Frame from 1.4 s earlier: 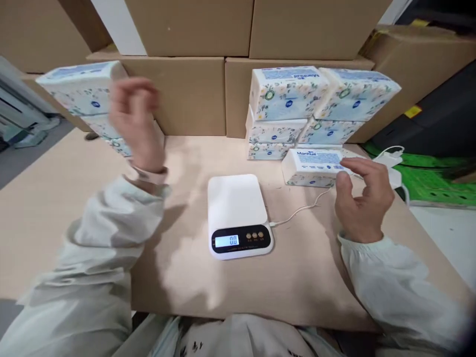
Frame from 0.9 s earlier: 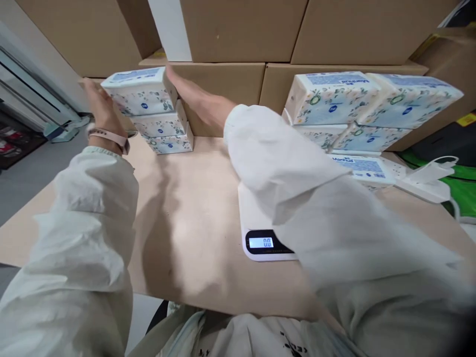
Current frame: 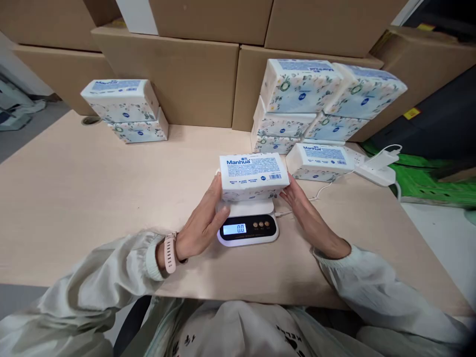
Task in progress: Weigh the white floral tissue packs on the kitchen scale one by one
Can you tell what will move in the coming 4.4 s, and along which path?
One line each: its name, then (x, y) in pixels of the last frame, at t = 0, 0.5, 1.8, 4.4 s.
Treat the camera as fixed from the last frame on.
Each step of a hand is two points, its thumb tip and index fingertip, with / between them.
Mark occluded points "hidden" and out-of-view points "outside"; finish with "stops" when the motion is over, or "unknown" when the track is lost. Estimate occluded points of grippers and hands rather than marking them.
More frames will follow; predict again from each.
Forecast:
white floral tissue pack: (253, 177) (346, 150) stops
white floral tissue pack: (120, 100) (120, 100) (120, 100) (229, 143)
left hand: (230, 213)/(226, 172) (193, 189)/(196, 168) (196, 188)/(200, 171) (200, 158)/(211, 134)
right hand: (292, 200)/(285, 170) (304, 204)/(304, 180) (300, 207)/(296, 182) (276, 151)/(250, 135)

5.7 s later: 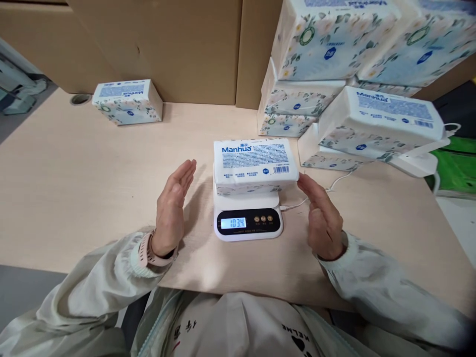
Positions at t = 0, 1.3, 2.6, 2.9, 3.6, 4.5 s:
white floral tissue pack: (255, 167) outside (443, 81) stops
white floral tissue pack: (128, 102) (128, 102) (171, 108) (230, 137) (256, 169) (256, 169)
left hand: (176, 180)/(191, 162) (442, 64)/(426, 54) (145, 109)/(154, 113) (176, 164)/(198, 143) (176, 177)/(186, 162) (181, 180)/(195, 174)
right hand: (306, 210)/(304, 176) outside unknown

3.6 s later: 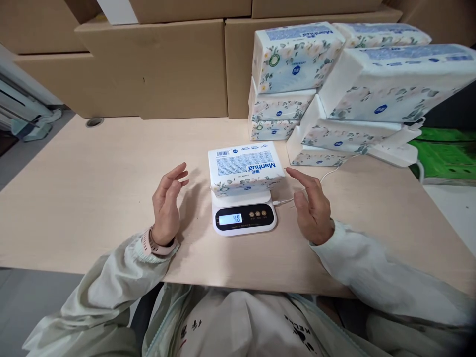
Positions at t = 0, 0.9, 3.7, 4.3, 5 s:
white floral tissue pack: (295, 59) (295, 59) (230, 142) (240, 170) (240, 170)
left hand: (177, 179)/(185, 166) (181, 181)/(194, 176) (215, 163)/(199, 127) (201, 187)/(191, 148) (173, 188)/(184, 158)

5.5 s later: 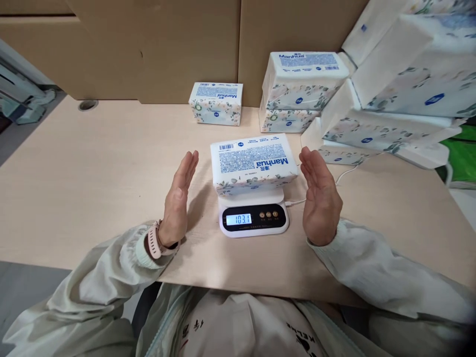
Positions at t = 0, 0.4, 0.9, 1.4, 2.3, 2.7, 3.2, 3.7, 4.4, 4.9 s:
white floral tissue pack: (253, 165) (253, 165) (253, 165) (253, 165) (203, 70) stops
white floral tissue pack: (305, 80) (305, 80) (305, 80) (305, 80) (305, 80) (305, 80) (296, 76) (277, 112) (256, 164) (256, 164)
left hand: (176, 193)/(191, 155) (175, 187)/(185, 153) (176, 186)/(192, 161) (193, 196)/(203, 177) (199, 81)/(177, 55) (295, 98)/(295, 67) (280, 84)/(282, 59) (249, 192)/(239, 78) (209, 214)/(188, 163) (187, 198)/(182, 160)
right hand: (318, 189)/(313, 152) (334, 180)/(314, 150) (348, 178)/(317, 150) (328, 177)/(306, 158) unknown

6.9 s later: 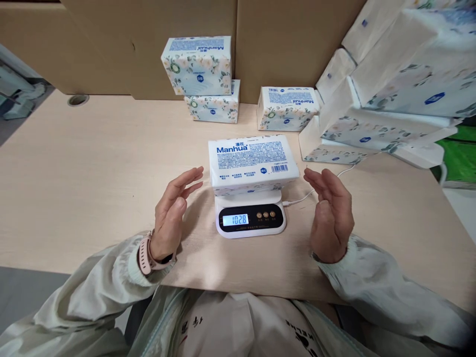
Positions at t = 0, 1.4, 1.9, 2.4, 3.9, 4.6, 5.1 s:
white floral tissue pack: (198, 66) (198, 66) (198, 77) stops
white floral tissue pack: (252, 164) (252, 164) (180, 6) (182, 20) stops
white floral tissue pack: (289, 108) (289, 108) (289, 108) (289, 108) (260, 139) (251, 167) (251, 167)

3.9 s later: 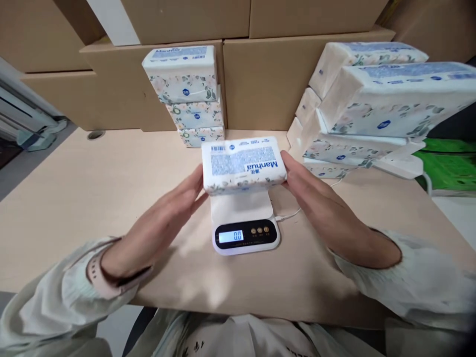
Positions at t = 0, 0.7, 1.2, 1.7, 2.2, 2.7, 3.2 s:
white floral tissue pack: (243, 165) (241, 186) stops
left hand: (205, 189)/(223, 161) (175, 203)/(177, 180) (174, 200)/(181, 182) stops
right hand: (284, 179)/(273, 154) (310, 216)/(319, 184) (304, 220)/(311, 187) (302, 218)/(306, 188) (302, 220)/(305, 188) stops

